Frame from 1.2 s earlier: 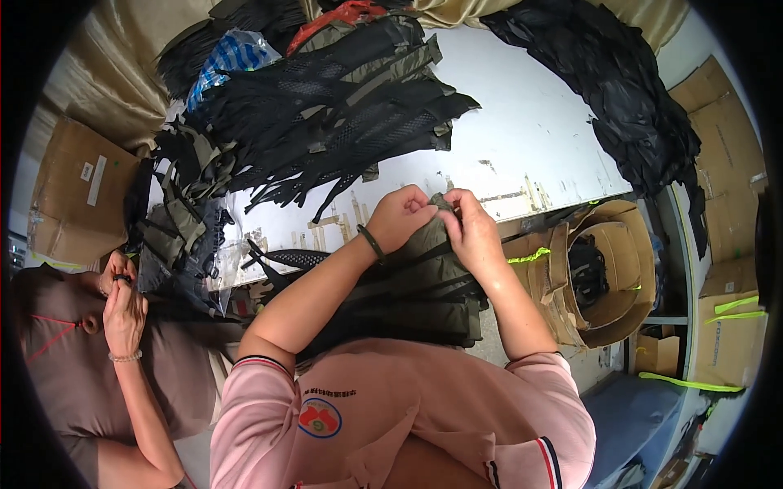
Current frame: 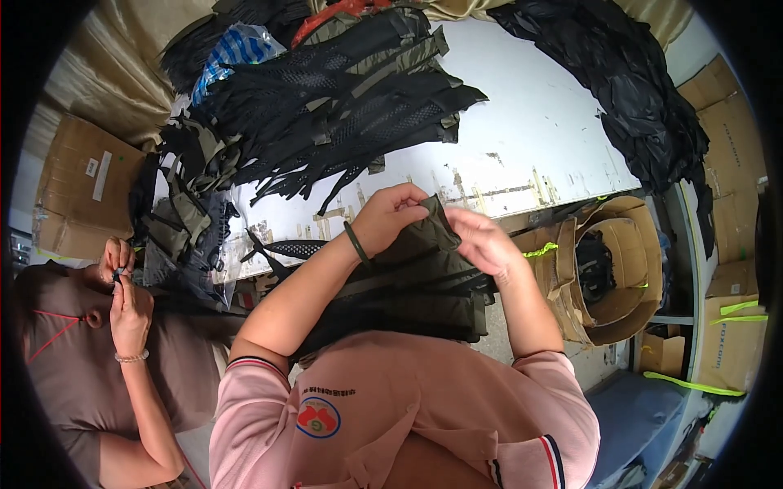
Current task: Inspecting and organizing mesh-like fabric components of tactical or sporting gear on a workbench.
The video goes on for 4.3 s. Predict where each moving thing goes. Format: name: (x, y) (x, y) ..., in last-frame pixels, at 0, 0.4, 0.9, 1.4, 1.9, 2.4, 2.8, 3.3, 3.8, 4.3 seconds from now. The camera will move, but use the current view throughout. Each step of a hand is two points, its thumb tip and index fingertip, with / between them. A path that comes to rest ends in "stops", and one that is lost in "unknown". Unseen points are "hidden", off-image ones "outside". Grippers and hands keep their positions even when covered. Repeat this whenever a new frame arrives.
olive and black mesh strap: hidden hidden hidden (310, 159) (352, 167) (379, 245) (389, 261) (377, 246) (377, 243) (386, 225)
left hand: (427, 212)/(430, 210) (427, 217)/(434, 212) (427, 235)/(424, 240) (317, 168)/(311, 154) (377, 150)/(373, 148) (417, 213)/(405, 209) (428, 230)/(417, 225) (410, 208)/(419, 199) (420, 203)/(416, 216) (355, 263)/(367, 246)
right hand: (456, 223)/(440, 213) (449, 224)/(449, 221) (467, 214)/(468, 214) (467, 269)/(486, 265) (463, 211)/(481, 193) (432, 200)/(435, 196) (434, 195)/(438, 206) (437, 224)/(432, 224) (447, 205)/(444, 191) (494, 188)/(489, 192)

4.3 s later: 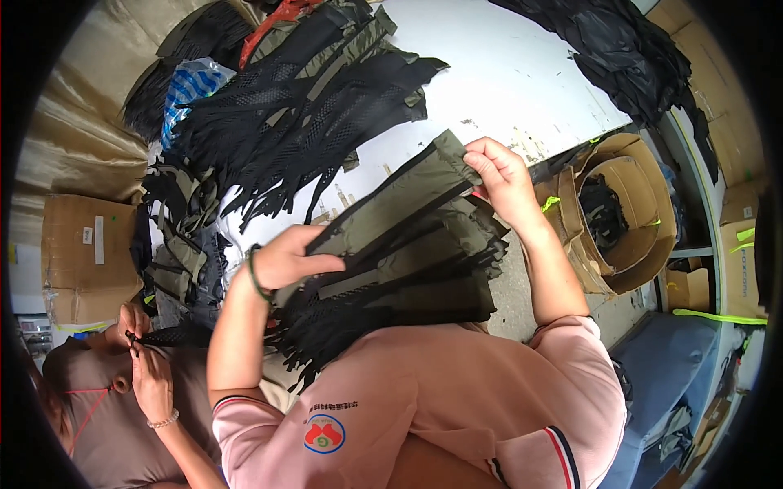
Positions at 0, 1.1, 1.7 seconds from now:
olive and black mesh strap: (367, 222) (379, 249) (379, 249)
olive and black mesh strap: hidden (305, 145) (370, 229)
left hand: (343, 268)/(352, 248) (293, 157)/(290, 141) (324, 258)/(335, 259)
right hand: (468, 159)/(465, 164) (411, 147)/(412, 150) (391, 139)/(388, 135)

